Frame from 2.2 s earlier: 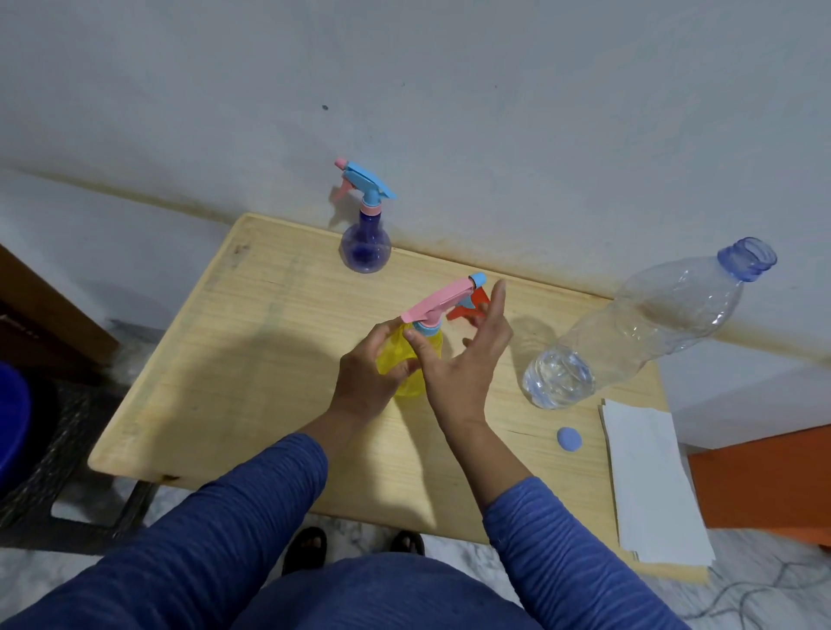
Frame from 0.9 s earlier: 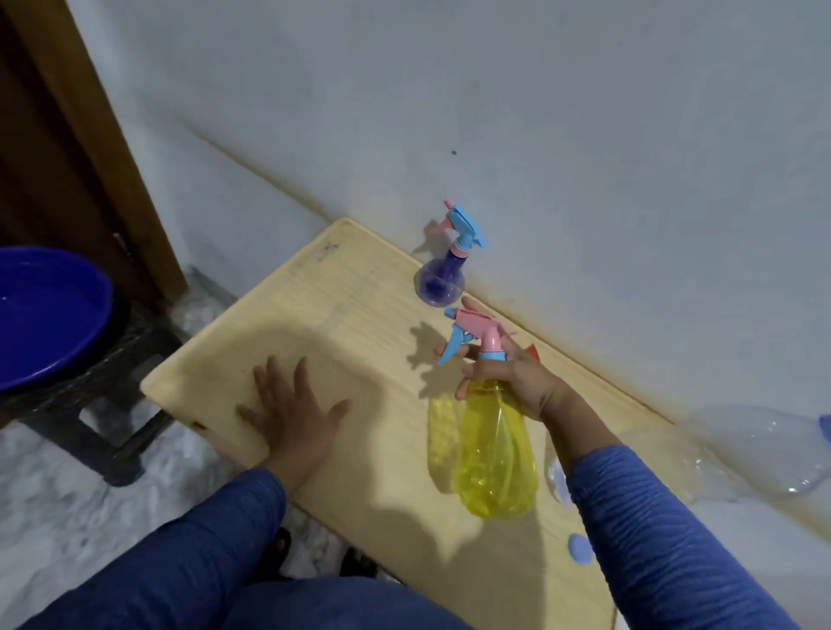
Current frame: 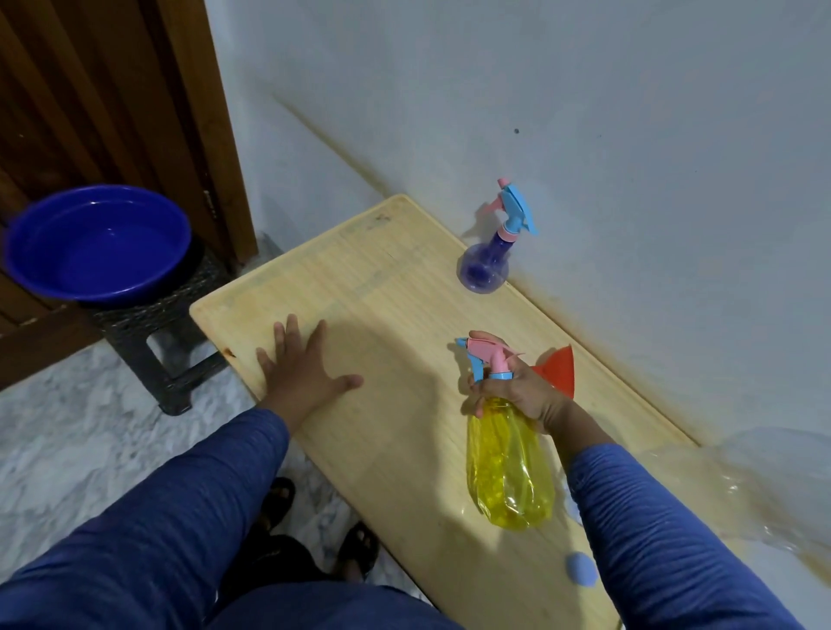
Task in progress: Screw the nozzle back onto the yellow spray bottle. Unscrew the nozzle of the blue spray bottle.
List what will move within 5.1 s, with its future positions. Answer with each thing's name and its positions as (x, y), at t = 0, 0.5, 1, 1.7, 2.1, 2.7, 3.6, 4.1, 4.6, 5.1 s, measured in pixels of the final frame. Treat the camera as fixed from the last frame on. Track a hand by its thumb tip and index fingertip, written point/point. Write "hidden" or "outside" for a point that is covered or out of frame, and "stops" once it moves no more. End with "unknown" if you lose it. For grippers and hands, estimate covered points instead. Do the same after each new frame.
yellow spray bottle: (508, 461) (492, 438) (476, 369) (489, 294) (535, 296) (535, 298) (540, 290) stops
round blue spray bottle: (484, 265) (484, 265) (484, 265) (484, 265) (484, 265) (484, 265) (484, 265) (484, 264) (480, 268) (469, 322)
blue spray nozzle with pink trigger: (514, 209) (514, 209) (514, 209) (514, 209) (514, 209) (514, 209) (514, 209) (515, 211) (510, 214) (505, 266)
left hand: (363, 376)/(319, 318) (363, 373)/(321, 321) (472, 373)/(472, 336) (479, 307)/(493, 266) (536, 307)/(548, 266) (534, 305)/(533, 269) (495, 297)/(490, 272) (486, 278)/(490, 242) (479, 279)/(481, 244) (456, 331)/(472, 293)
right hand: (471, 395)/(464, 345) (474, 369)/(470, 322) (476, 290)/(512, 233) (499, 274)/(544, 243) (535, 282)/(581, 249) (544, 298)/(569, 281) (518, 300)/(527, 292) (483, 265)/(517, 237) (480, 261)/(509, 248) (463, 320)/(498, 304)

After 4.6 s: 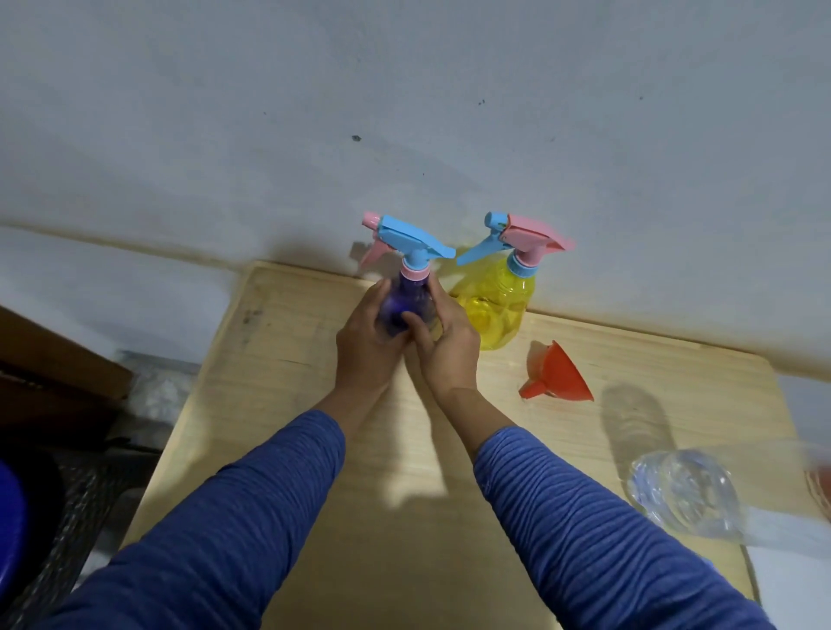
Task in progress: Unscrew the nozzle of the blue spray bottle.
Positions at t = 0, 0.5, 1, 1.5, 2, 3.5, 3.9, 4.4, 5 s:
round blue spray bottle: (408, 307) (448, 411) (505, 500) (515, 519) (500, 497) (505, 501) (513, 519) (512, 493) (519, 502)
blue spray nozzle with pink trigger: (410, 240) (467, 352) (528, 459) (568, 500) (552, 485) (556, 485) (553, 493) (569, 412) (652, 331)
left hand: (418, 329)/(392, 283) (448, 453)/(436, 390) (514, 554)/(487, 483) (546, 545)/(518, 489) (540, 547)/(505, 480) (550, 554)/(516, 486) (574, 576)/(537, 510) (551, 558)/(501, 477) (545, 556)/(532, 504)
right hand: (408, 313)/(430, 274) (448, 437)/(476, 388) (514, 541)/(536, 490) (563, 527)/(647, 488) (553, 511)/(581, 479) (558, 514)/(589, 437) (556, 527)/(569, 450) (589, 482)/(628, 394) (671, 403)/(735, 327)

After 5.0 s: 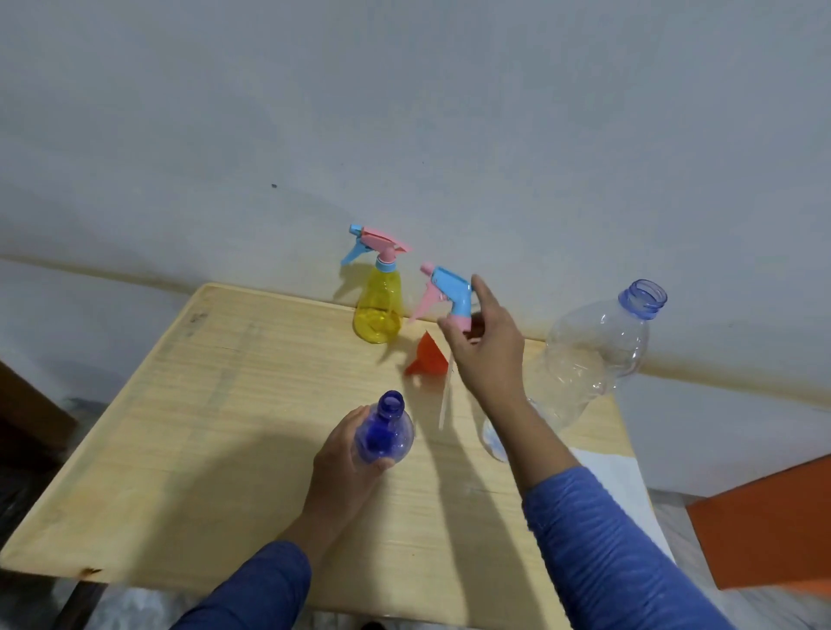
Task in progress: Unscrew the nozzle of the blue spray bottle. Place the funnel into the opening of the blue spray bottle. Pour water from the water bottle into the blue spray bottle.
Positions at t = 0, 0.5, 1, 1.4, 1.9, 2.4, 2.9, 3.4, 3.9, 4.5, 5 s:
blue spray nozzle with pink trigger: (449, 290) (443, 407) (439, 406) (445, 409) stops
red plastic funnel: (428, 357) (428, 357) (428, 357) (428, 357) (429, 334) (410, 357) (398, 386) stops
clear plastic water bottle: (580, 360) (580, 360) (580, 360) (580, 360) (580, 360) (580, 360) (580, 360) (580, 360) (568, 369) (534, 364) (539, 391)
right hand: (444, 317)/(474, 272) (433, 426)/(461, 394) (433, 410)/(461, 380) (449, 359)/(460, 350) (446, 344)/(447, 331) (432, 378)/(431, 356) (425, 416)/(419, 393) (510, 379)/(549, 348) (548, 351)/(644, 310) (500, 360)/(557, 271) (500, 408)/(477, 318)

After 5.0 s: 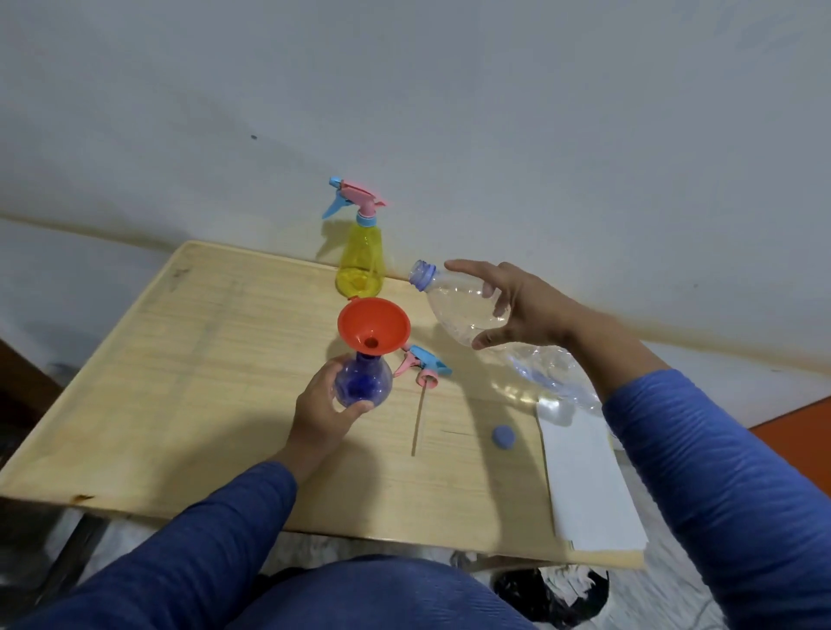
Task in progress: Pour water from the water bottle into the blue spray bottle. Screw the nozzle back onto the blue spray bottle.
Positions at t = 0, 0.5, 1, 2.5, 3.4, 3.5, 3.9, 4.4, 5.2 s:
clear plastic water bottle: (506, 331) (522, 333) (534, 329) (536, 292) (540, 312) (542, 300) stops
right hand: (470, 347)/(448, 261) (479, 356)/(431, 285) (484, 354)/(428, 291) (513, 278)/(597, 216) (528, 303)/(607, 272) (526, 310)/(579, 282) (400, 363)/(401, 331) (392, 343)/(386, 331) (401, 321)/(393, 310)

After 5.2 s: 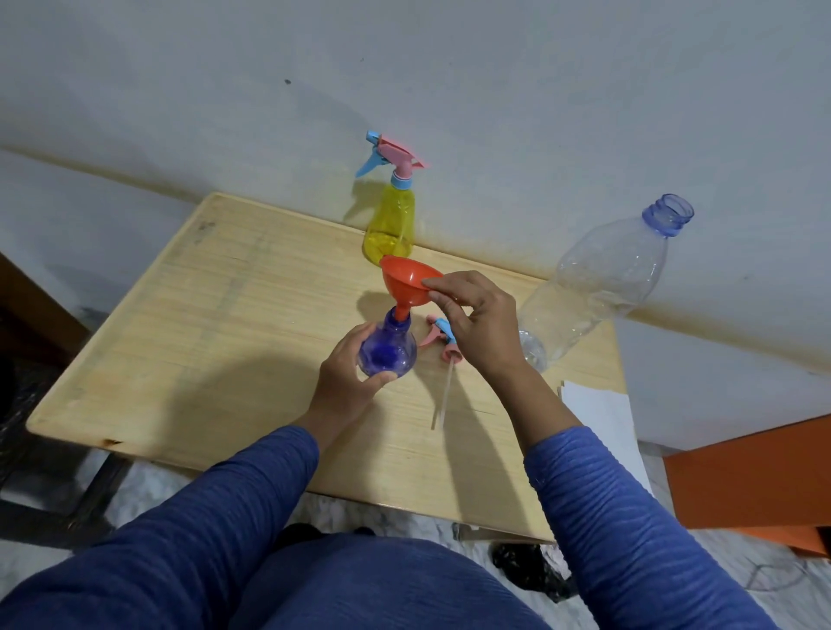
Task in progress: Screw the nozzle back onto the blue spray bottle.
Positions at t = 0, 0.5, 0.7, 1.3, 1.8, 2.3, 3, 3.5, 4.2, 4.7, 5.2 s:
blue spray nozzle with pink trigger: (444, 333) (444, 333) (444, 333) (444, 333) (447, 333) (488, 183) (464, 190) (409, 276) (404, 290) (408, 286) (411, 294)
red plastic funnel: (409, 282) (428, 247) (420, 266) (410, 283) stops
right hand: (435, 293)/(427, 280) (457, 258)/(450, 246) (444, 278)/(436, 271) (442, 328)/(455, 304) (452, 348)/(448, 342) (478, 219)/(489, 213) (444, 228)/(475, 222) (404, 302)/(448, 245) (388, 321)/(408, 271) (387, 319)/(387, 285) (389, 319)/(392, 286)

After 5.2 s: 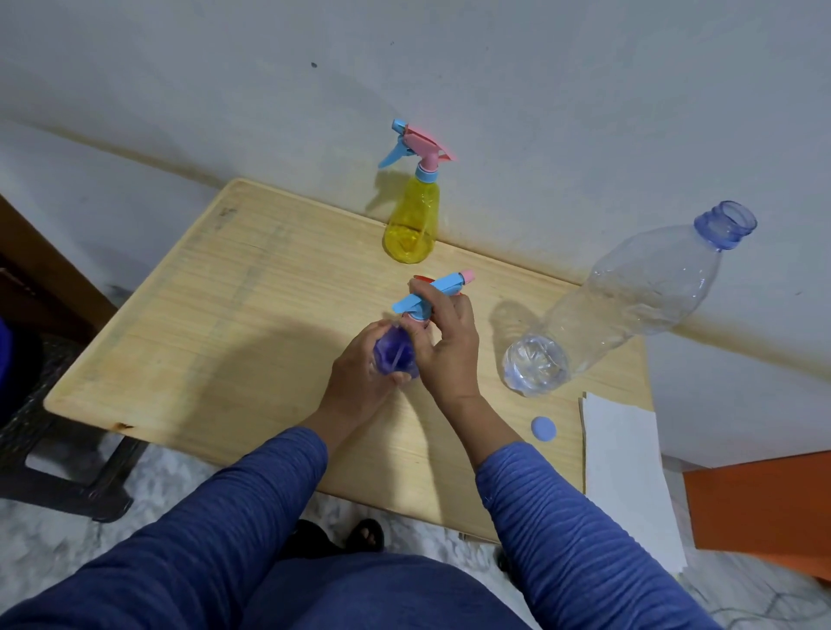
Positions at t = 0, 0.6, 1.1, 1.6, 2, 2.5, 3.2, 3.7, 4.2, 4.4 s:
round blue spray bottle: (396, 351) (395, 350) (393, 349) (392, 349) (391, 349) (390, 349) (391, 346) (404, 346) (450, 382) (459, 384)
blue spray nozzle with pink trigger: (430, 294) (429, 291) (430, 292) (425, 294) (424, 294) (425, 294) (428, 291) (438, 274) (418, 296) (417, 302)
left hand: (411, 374)/(393, 322) (412, 371)/(393, 322) (411, 373)/(393, 322) (410, 368)/(392, 322) (409, 369)/(391, 323) (409, 371)/(390, 321) (411, 368)/(388, 320) (380, 368)/(350, 325) (321, 369)/(287, 336) (320, 368)/(285, 335)
right hand: (405, 319)/(410, 285) (408, 323)/(411, 283) (407, 316)/(411, 285) (400, 312)/(428, 265) (397, 315)/(433, 264) (405, 317)/(436, 259) (399, 311)/(474, 280) (413, 301)/(437, 259) (407, 326)/(390, 313) (411, 333)/(392, 330)

